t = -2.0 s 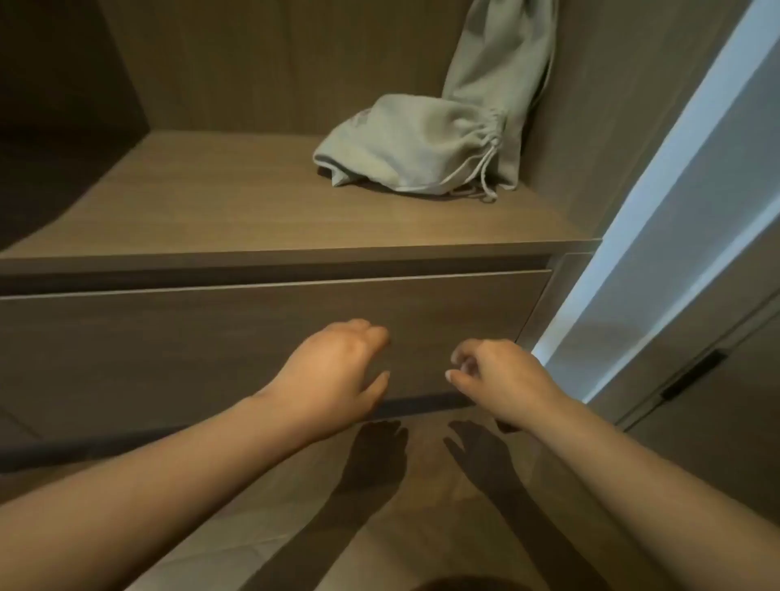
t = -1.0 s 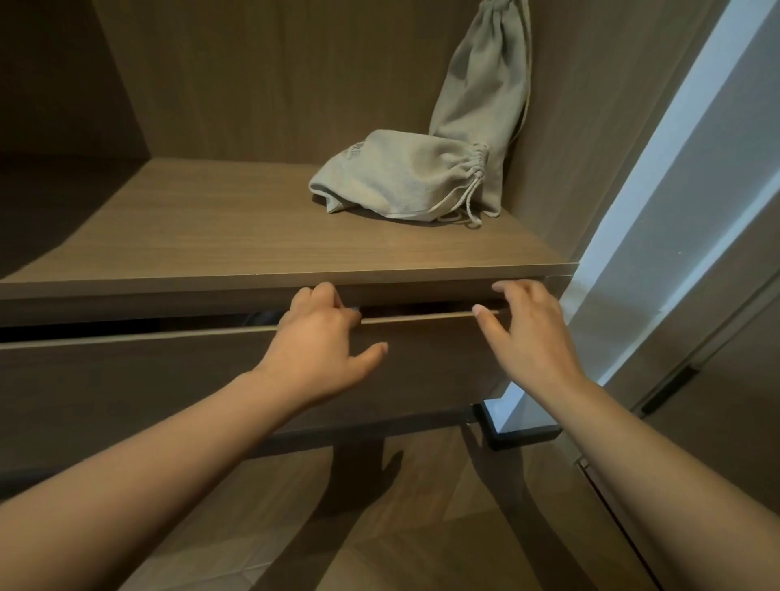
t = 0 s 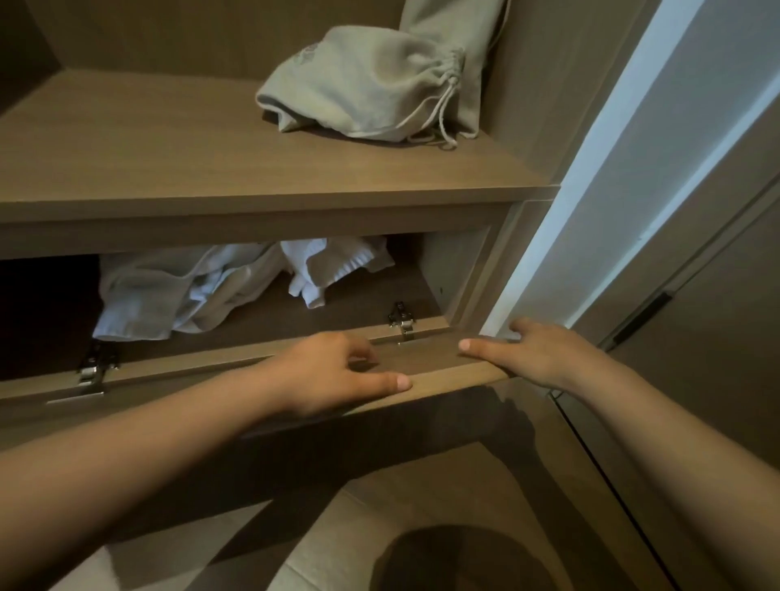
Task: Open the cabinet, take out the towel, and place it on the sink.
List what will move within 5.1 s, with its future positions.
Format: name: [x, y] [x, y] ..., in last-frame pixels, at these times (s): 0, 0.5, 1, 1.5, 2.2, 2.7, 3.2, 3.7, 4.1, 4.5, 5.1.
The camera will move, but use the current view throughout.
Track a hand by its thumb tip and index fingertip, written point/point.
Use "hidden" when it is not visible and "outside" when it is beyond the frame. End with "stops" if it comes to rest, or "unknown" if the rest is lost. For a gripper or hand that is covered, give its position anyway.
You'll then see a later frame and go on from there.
wooden flap cabinet door: [244, 400] [264, 454] [269, 451] [268, 450] [246, 451] stops
white towel: [232, 278] [232, 278] [232, 278] [232, 278] [232, 278] [232, 278] [225, 280] [240, 294] [252, 295] [256, 295] [308, 308]
left hand: [410, 378]/[388, 357] [393, 461]/[380, 391] [377, 494]/[372, 407] [375, 492]/[372, 408] [235, 372]/[229, 344] [170, 358]/[151, 321] [229, 375]/[227, 344] [259, 362]/[251, 325] [219, 338]/[190, 306] [214, 348]/[206, 309] [296, 378]/[300, 345]
right hand: [458, 338]/[501, 321] [459, 445]/[494, 406] [445, 456]/[482, 422] [445, 459]/[483, 430] [332, 401]/[337, 362] [302, 391]/[307, 355] [324, 379]/[331, 346] [359, 384]/[367, 352] [308, 359]/[330, 329] [246, 349]/[272, 301] [372, 367]/[372, 341]

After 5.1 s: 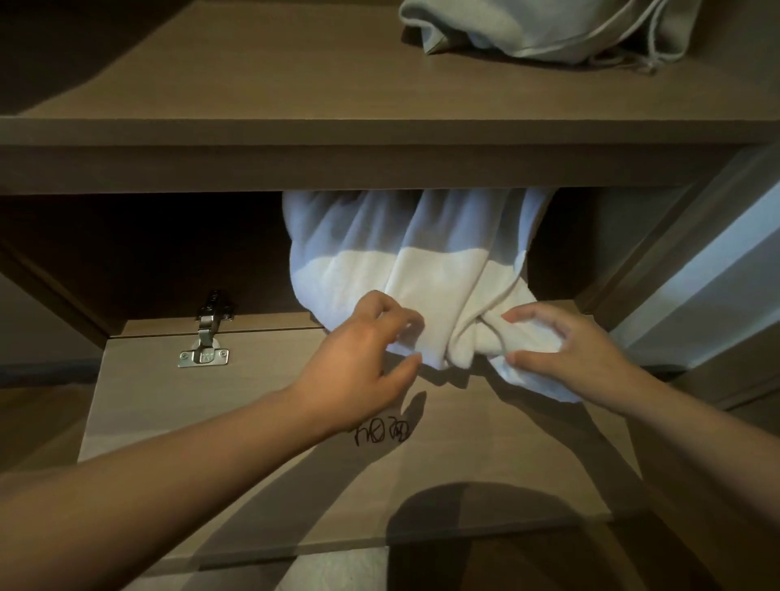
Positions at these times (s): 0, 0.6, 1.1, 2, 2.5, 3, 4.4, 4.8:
white towel: [427, 274] [404, 273] [418, 285] [434, 317] [440, 320] [444, 354] hidden hidden
left hand: [421, 353]/[425, 316] [356, 275]/[305, 254] [407, 325]/[370, 327] [381, 262]/[288, 259] [415, 307]/[375, 310] [406, 310]/[340, 296] unknown
right hand: [499, 351]/[504, 320] [430, 279]/[488, 253] [484, 310]/[499, 276] [533, 301]/[564, 294] [490, 307]/[512, 301] [505, 347]/[529, 322] unknown

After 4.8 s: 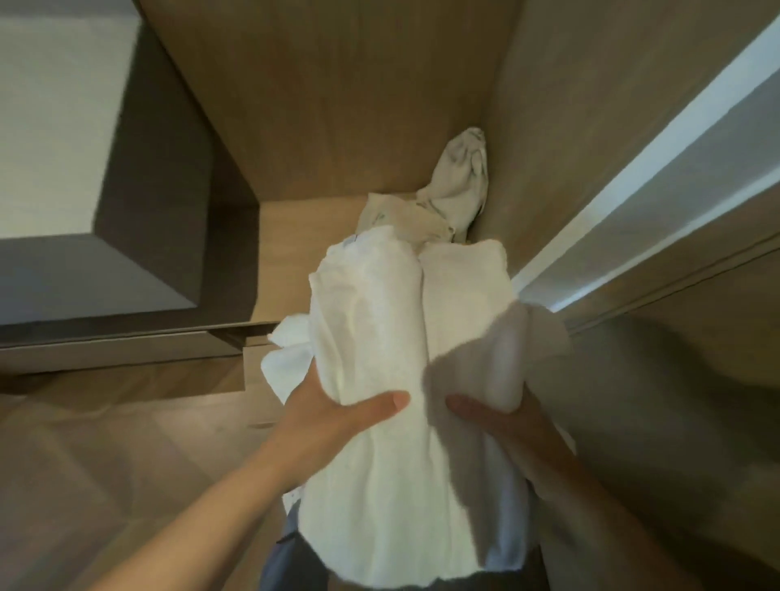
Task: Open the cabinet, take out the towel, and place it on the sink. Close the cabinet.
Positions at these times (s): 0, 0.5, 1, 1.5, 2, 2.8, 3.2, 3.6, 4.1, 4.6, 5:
white towel: [414, 402] [103, 187] hidden outside outside outside outside outside outside stops

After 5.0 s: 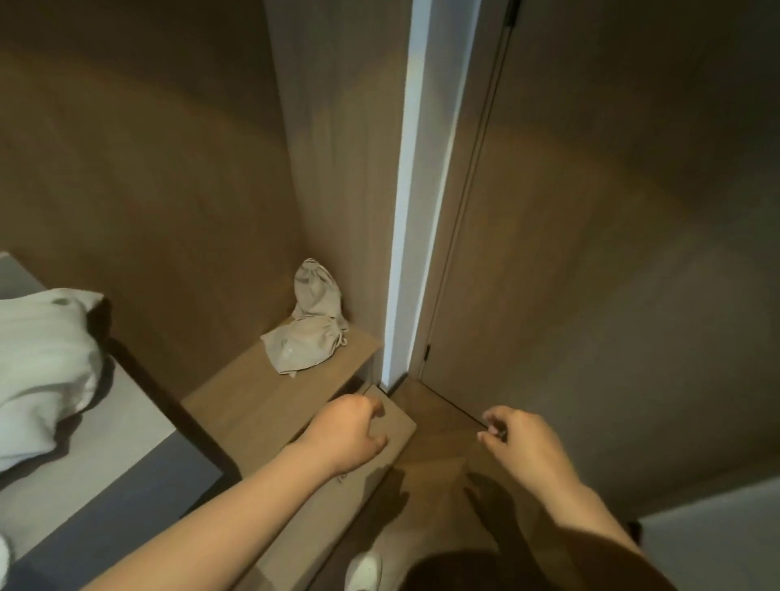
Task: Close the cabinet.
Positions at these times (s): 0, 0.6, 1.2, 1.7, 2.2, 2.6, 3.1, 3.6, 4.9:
wooden flap cabinet door: [335, 502] [335, 502] [335, 502] [335, 502] [335, 502] [335, 502] [334, 480] [335, 479] [345, 459]
left hand: [389, 432]/[383, 406] [408, 352]/[407, 341] [425, 328]/[414, 325] [422, 382]/[411, 382] [393, 440]/[383, 436] [385, 442]/[375, 434] [391, 450]/[376, 440] [403, 454]/[383, 441] [386, 426]/[382, 420]
right hand: [476, 435]/[479, 414] [477, 372]/[480, 365] [467, 316]/[465, 312] [444, 363]/[438, 360] [413, 417]/[413, 414] [396, 413]/[393, 406] [405, 429]/[400, 421] [406, 426]/[409, 420] [408, 401]/[403, 390]

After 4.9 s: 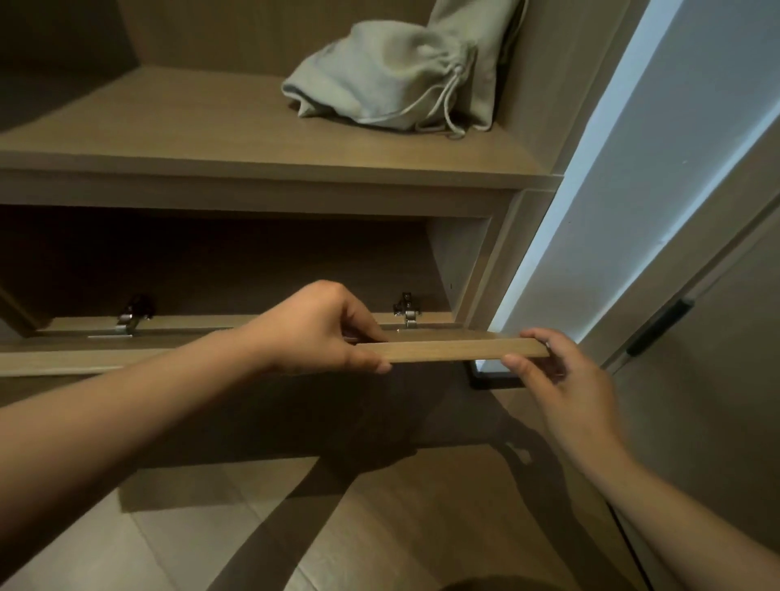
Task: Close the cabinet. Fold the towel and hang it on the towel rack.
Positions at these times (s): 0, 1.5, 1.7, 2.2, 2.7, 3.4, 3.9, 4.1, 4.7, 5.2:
wooden flap cabinet door: [250, 359] [249, 295] [250, 289] [154, 293] stops
left hand: [387, 363]/[393, 342] [349, 228]/[334, 160] [349, 230]/[332, 161] [345, 229]/[325, 155] [351, 227]/[326, 156] [335, 185]/[330, 148] unknown
right hand: [508, 359]/[515, 329] [455, 220]/[481, 156] [455, 213]/[480, 163] [450, 205]/[483, 165] [449, 220]/[485, 167] [498, 181]/[499, 167] unknown

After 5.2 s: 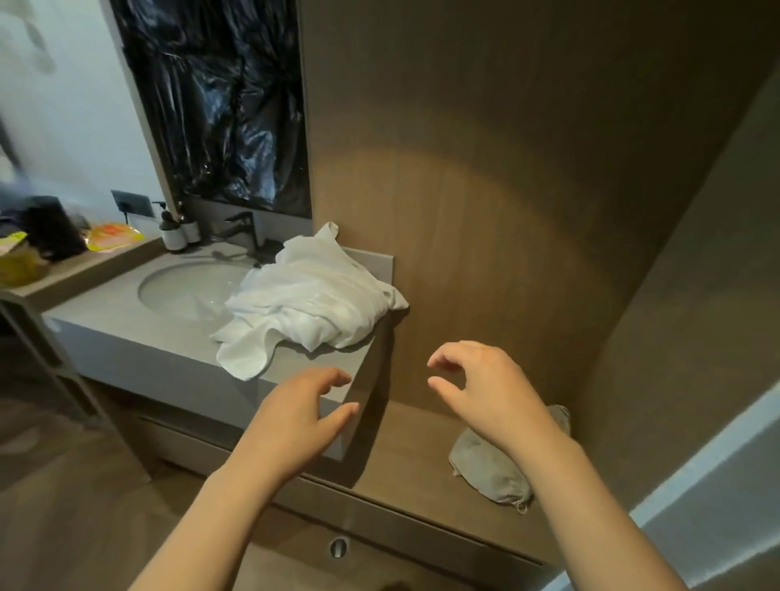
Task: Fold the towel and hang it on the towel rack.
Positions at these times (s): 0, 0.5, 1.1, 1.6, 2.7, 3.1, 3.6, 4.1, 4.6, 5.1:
white towel: [307, 302] [307, 302] [307, 302] [307, 302] [304, 301] [293, 291] [292, 288] [284, 262] [290, 247] [298, 199]
left hand: [361, 400]/[357, 372] [256, 347]/[259, 331] [244, 296]/[246, 288] [255, 281]/[261, 274] [262, 294]/[262, 295] [262, 246]/[260, 247] [268, 232]/[267, 234] [254, 191]/[252, 194] [254, 175]/[250, 179] [245, 102]/[246, 106]
right hand: [428, 375]/[424, 363] [317, 338]/[318, 329] [296, 281]/[297, 281] [299, 278]/[298, 272] [305, 299]/[306, 292] [314, 298]/[325, 289] [349, 272]/[338, 274] [338, 194]/[329, 199] [335, 147]/[328, 156] [329, 64]/[326, 77]

